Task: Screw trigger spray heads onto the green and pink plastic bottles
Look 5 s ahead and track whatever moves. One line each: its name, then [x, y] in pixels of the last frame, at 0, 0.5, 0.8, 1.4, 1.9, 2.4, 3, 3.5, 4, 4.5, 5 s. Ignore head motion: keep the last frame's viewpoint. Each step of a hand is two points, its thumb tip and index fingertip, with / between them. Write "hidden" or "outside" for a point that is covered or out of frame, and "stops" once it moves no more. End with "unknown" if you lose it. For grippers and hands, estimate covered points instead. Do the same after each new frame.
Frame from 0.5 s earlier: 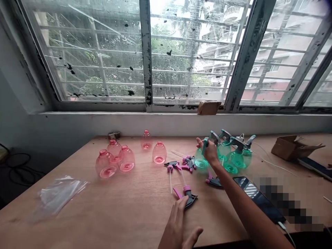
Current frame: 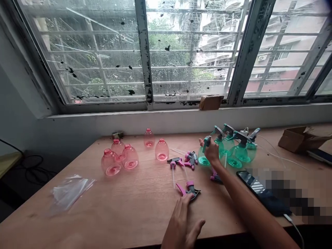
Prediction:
pink plastic bottle: [162, 151] [162, 151] [162, 151] [178, 207] [182, 214] [181, 212] [183, 213] [184, 206] [187, 207] [187, 202] [187, 207]
pink and grey trigger spray head: [190, 192] [190, 192] [190, 192] [231, 165] [253, 156] [194, 172] [202, 175] [213, 190] [216, 190] stops
left hand: [200, 223]/[194, 195] [172, 182]/[174, 169] [168, 146]/[165, 141] [180, 215]/[172, 189] [190, 241]/[178, 196] [187, 234]/[178, 195] outside/[175, 195] [173, 202]/[175, 190] [184, 228]/[171, 188] [187, 224]/[169, 184] [186, 229]/[169, 185]
right hand: [201, 139]/[203, 136] [206, 161]/[211, 149] [204, 189]/[191, 179] [231, 170]/[219, 169] [259, 157]/[244, 165] [190, 186]/[188, 184] [194, 188]/[194, 185] [202, 197]/[204, 201] [206, 194]/[207, 198] [207, 194]/[209, 198] [207, 195]/[206, 200]

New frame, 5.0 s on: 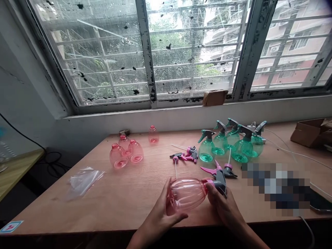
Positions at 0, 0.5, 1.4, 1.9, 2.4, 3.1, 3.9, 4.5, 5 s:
left hand: [185, 213]/[170, 175] [173, 197]/[167, 174] [176, 199]/[171, 176] [173, 192]/[170, 176] [173, 193]/[170, 176] [176, 198]/[173, 178] [184, 215]/[172, 178] [181, 208]/[172, 178] [178, 200]/[171, 177]
right hand: [206, 183]/[206, 189] [203, 186]/[205, 192] [203, 182]/[208, 194] [201, 183]/[207, 194] [201, 183]/[208, 196] stops

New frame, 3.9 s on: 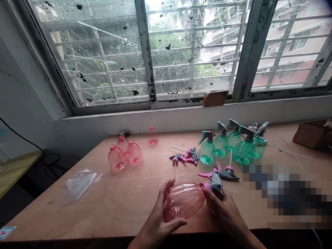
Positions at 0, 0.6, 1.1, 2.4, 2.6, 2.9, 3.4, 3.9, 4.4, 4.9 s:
left hand: [185, 222]/[172, 181] [182, 213]/[172, 181] [178, 205]/[171, 180] [176, 206]/[172, 181] [171, 196]/[171, 181] [181, 215]/[177, 187] [175, 203]/[174, 184] [183, 225]/[173, 182] [180, 213]/[178, 189] [185, 222]/[179, 189]

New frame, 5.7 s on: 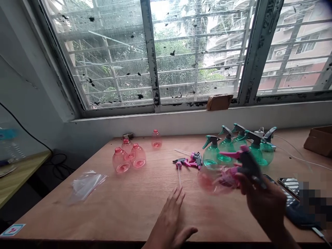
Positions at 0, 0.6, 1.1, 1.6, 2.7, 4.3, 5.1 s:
pink plastic bottle: [214, 180] [211, 171] stops
pink and grey trigger spray head: [247, 165] [215, 150] [212, 148] stops
pink plastic bottle: [138, 156] [138, 156] [138, 156] [140, 155] [170, 196] [190, 210] [190, 210]
pink and grey trigger spray head: [231, 177] [231, 177] [231, 177] [231, 177] [249, 225] [223, 197] [225, 196]
left hand: [193, 231]/[186, 193] [191, 225]/[186, 193] [186, 205]/[181, 176] [146, 144]/[143, 140] [175, 211]/[164, 182] [189, 230]/[180, 190] [190, 238]/[179, 189]
right hand: [236, 171]/[236, 170] [209, 156]/[216, 162] [238, 151]/[235, 150] [247, 171]/[232, 165] [243, 230]/[231, 216] [215, 200]/[213, 209] [214, 201]/[211, 198]

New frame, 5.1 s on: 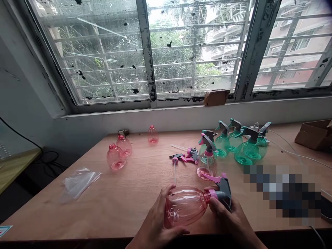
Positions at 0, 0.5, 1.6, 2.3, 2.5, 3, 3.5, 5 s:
left hand: [186, 233]/[175, 185] [190, 247]/[174, 186] [184, 229]/[176, 190] [189, 248]/[172, 186] [189, 244]/[179, 192] [189, 242]/[176, 192] [189, 241]/[169, 184] outside/[177, 189]
right hand: [210, 196]/[206, 193] [207, 199]/[207, 198] [210, 195]/[212, 204] [209, 194]/[209, 202] [209, 195]/[210, 205] [207, 196]/[213, 211] [207, 196]/[212, 209] [209, 197]/[214, 214]

